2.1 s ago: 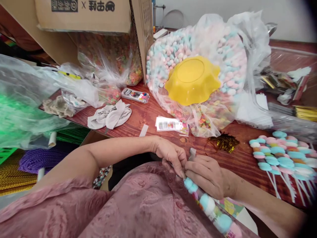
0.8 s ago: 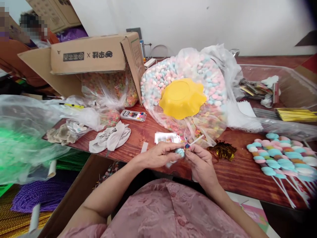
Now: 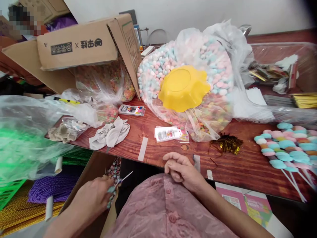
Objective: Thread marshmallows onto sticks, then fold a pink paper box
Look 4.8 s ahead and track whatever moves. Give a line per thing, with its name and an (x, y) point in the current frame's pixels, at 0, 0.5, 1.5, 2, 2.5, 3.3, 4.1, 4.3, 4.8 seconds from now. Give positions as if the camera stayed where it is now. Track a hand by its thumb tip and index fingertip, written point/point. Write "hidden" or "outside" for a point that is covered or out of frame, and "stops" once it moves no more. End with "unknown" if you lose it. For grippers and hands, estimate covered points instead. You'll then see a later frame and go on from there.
pastel marshmallow skewer: hidden hidden (245, 147) (200, 146) (194, 144) (188, 154) (179, 161) (180, 160) (179, 164)
clear printed candy wrapper: (171, 134) (174, 133) (173, 133) (172, 133) (170, 134) (169, 154) (167, 163) (168, 163) (167, 166)
left hand: (112, 187)/(117, 185) (177, 137)/(178, 138) (169, 138)/(170, 138) (171, 137)/(170, 138) (171, 139)/(172, 140) (183, 165)/(181, 151) (186, 174)/(176, 164) (183, 175)/(179, 163) (181, 175)/(189, 157)
right hand: (167, 164)/(165, 161) (226, 168)/(220, 167) (260, 170)/(260, 164) (223, 160)/(218, 159) (216, 156)/(213, 154) (217, 166)/(208, 162) (210, 168)/(201, 171) (211, 166)/(202, 168) (208, 167)/(197, 168)

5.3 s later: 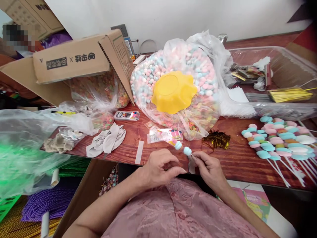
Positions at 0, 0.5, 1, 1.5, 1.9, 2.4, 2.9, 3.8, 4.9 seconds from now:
pastel marshmallow skewer: (179, 146) (166, 148) (163, 150) (161, 151) (161, 152) (161, 150) (160, 151) (164, 148) (154, 143)
clear printed candy wrapper: (160, 134) (145, 137) (146, 137) (145, 136) (146, 137) (147, 137) (147, 138) (152, 141) (147, 138)
left hand: (183, 169)/(179, 162) (148, 130)/(152, 136) (152, 133)/(152, 142) (152, 130)/(152, 137) (149, 132)/(152, 141) (152, 130)/(154, 140) (143, 131)/(154, 143) (158, 136)/(164, 144) (156, 133)/(158, 141)
right hand: (194, 157)/(191, 160) (186, 160)/(181, 157) (179, 161)/(178, 168) (176, 166)/(172, 163) (174, 164)/(175, 172) (175, 162)/(171, 162) (173, 160)/(176, 168) (177, 155)/(174, 159) (173, 160)/(173, 166)

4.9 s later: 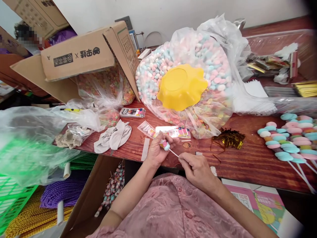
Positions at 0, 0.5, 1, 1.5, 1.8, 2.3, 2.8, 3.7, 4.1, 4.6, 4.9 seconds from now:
pastel marshmallow skewer: (161, 141) (161, 142) (158, 140) (158, 141) (158, 142) (157, 140) (156, 136) (158, 136) (161, 133) (186, 159) (186, 156)
clear printed candy wrapper: (154, 136) (153, 136) (154, 135) (152, 137) (152, 138) (155, 139) (155, 135) (157, 135) (160, 131) (187, 156) (188, 155)
left hand: (163, 130)/(165, 139) (160, 128)/(162, 138) (157, 131)/(164, 137) (145, 127)/(150, 133) (143, 127)/(149, 133) (149, 127)/(156, 136) (157, 128)/(162, 135) (169, 135)/(165, 141) (176, 138)/(181, 147) (190, 171)/(182, 182) (177, 166)/(174, 169)
right hand: (181, 159)/(181, 166) (183, 160)/(181, 166) (174, 158)/(177, 166) (183, 157)/(180, 160) (182, 159)/(179, 162) (179, 160)/(175, 163) (174, 157)/(172, 161) (175, 156)/(173, 162) (177, 151)/(175, 156) (184, 156)/(177, 156) (183, 163)/(181, 159)

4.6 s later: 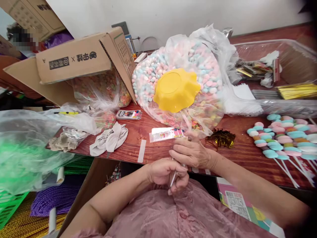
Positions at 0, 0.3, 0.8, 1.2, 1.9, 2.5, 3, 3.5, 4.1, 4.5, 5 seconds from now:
pastel marshmallow skewer: (181, 159) (182, 156) (183, 156) (181, 154) (174, 141) (188, 145) (179, 138) (178, 137) (185, 139) stops
clear printed candy wrapper: (182, 156) (184, 155) (185, 155) (183, 152) (175, 139) (191, 141) (181, 134) (180, 132) (188, 135) stops
gold twist tie: hidden hidden hidden hidden (214, 158) (197, 156) (180, 156) (177, 158) (175, 150) stops
left hand: (185, 170)/(177, 181) (173, 166)/(170, 169) (172, 164)/(171, 168) (173, 162)/(169, 168) (168, 151)/(165, 156) (181, 158)/(182, 165) (175, 153)/(178, 155) (174, 152)/(177, 155) (177, 150)/(176, 158) (178, 153)/(179, 160) (175, 151)/(176, 159)
right hand: (179, 155)/(172, 156) (179, 163)/(177, 159) (176, 159)/(164, 145) (178, 157)/(174, 157) (220, 160)/(217, 161) (207, 161)/(200, 161) (182, 157)/(181, 162) (182, 160)/(180, 163) (185, 157)/(175, 153) (182, 154)/(173, 149) (180, 158)/(181, 157)

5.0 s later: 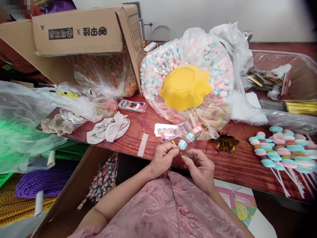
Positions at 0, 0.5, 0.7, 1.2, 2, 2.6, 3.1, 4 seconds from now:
pastel marshmallow skewer: (190, 138) (207, 174) (211, 205) (207, 211) (180, 155) (175, 146) (108, 175) hidden
clear printed candy wrapper: (192, 136) (212, 175) (217, 212) (211, 216) (180, 156) (173, 146) (106, 175) hidden
gold twist tie: (177, 149) (186, 165) (188, 176) (183, 180) (183, 146) (184, 147) (118, 172) hidden
left hand: (179, 149)/(179, 157) (187, 172)/(184, 175) (188, 187)/(186, 184) (188, 190)/(183, 186) (185, 135)/(188, 121) (175, 146)/(183, 143) (110, 172)/(114, 169) (173, 133)/(174, 134)
right hand: (183, 157)/(184, 155) (191, 171)/(189, 175) (200, 186)/(186, 185) (193, 185)/(183, 187) (187, 150)/(192, 158) (184, 150)/(187, 152) (179, 149)/(176, 147) (295, 168)/(292, 168)

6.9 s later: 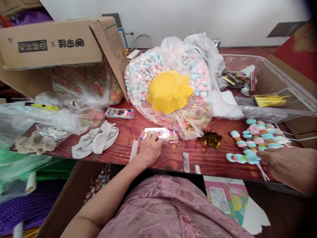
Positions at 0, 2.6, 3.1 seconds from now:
clear printed candy wrapper: (155, 136) (158, 152) (156, 151)
left hand: (160, 143)/(162, 142) (156, 152)/(155, 156) (154, 152)/(153, 155)

